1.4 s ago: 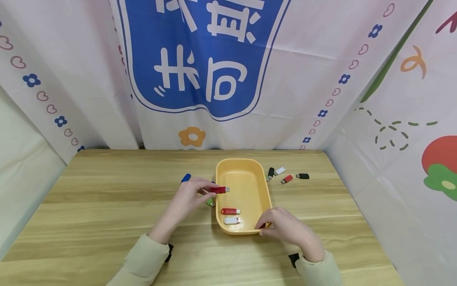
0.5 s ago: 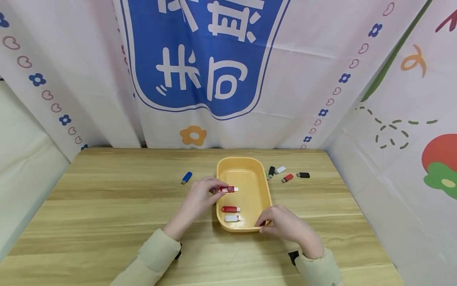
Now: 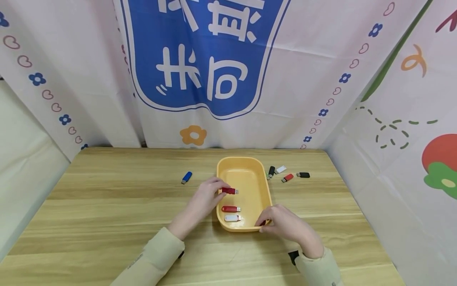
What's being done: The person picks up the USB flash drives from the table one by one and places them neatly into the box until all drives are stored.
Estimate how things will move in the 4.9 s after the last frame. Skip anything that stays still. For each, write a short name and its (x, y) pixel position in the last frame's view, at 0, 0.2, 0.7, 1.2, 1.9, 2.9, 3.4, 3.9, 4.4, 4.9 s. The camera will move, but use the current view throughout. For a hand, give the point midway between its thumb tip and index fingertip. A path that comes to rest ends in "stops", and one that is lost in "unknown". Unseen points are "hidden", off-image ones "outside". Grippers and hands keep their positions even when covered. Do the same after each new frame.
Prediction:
dark red USB flash drive: (229, 191) (230, 193) (233, 194) (233, 197) (233, 200) stops
left hand: (222, 191) (223, 193) (226, 194) (224, 193) (220, 197) (221, 197) (226, 190) (204, 175) (179, 172) (182, 174)

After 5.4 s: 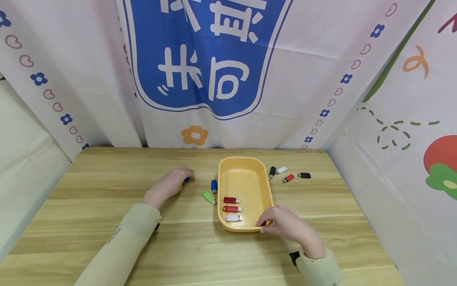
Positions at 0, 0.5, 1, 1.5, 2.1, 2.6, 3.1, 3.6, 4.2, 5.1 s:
blue USB flash drive: (186, 180) (183, 183) (183, 186) (189, 178) (206, 173) (211, 173) (222, 177) (231, 182) (233, 183) (234, 187)
left hand: (183, 179) (179, 180) (175, 185) (182, 179) (198, 173) (204, 174) (214, 178) (222, 182) (226, 183) (227, 187)

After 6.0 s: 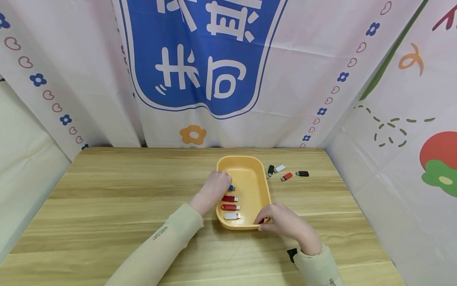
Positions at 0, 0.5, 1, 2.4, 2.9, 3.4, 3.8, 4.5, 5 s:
left hand: (220, 184) (219, 185) (219, 185) (224, 184) (219, 171) (204, 172) (199, 185) (200, 193) (201, 195)

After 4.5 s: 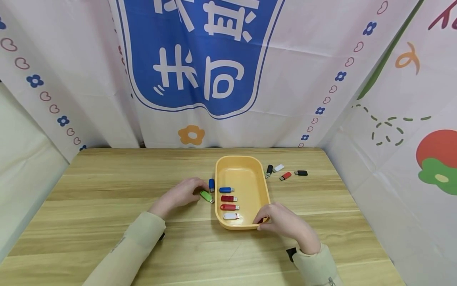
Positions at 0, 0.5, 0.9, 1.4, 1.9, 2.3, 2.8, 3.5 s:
green USB flash drive: (206, 196) (207, 197) (206, 196) (205, 186) (206, 181) (201, 170) (213, 168) (225, 170)
left hand: (199, 194) (200, 195) (198, 194) (197, 185) (197, 181) (191, 170) (203, 167) (216, 171)

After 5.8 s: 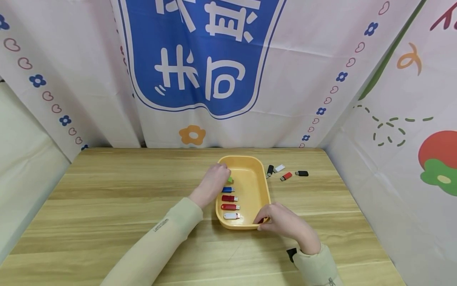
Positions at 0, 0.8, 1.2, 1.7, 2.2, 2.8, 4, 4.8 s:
left hand: (219, 177) (220, 178) (220, 178) (219, 178) (219, 178) (223, 170) (207, 181) (206, 184)

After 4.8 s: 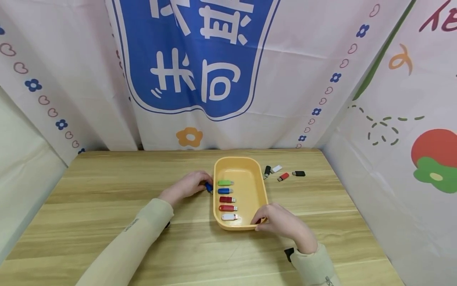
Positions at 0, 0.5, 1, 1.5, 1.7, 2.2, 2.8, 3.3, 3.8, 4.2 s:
blue USB flash drive: (209, 188) (206, 188) (202, 183) (202, 169) (207, 167) (221, 170) (226, 174) stops
left hand: (203, 185) (200, 187) (195, 183) (195, 171) (200, 168) (214, 171) (221, 174) stops

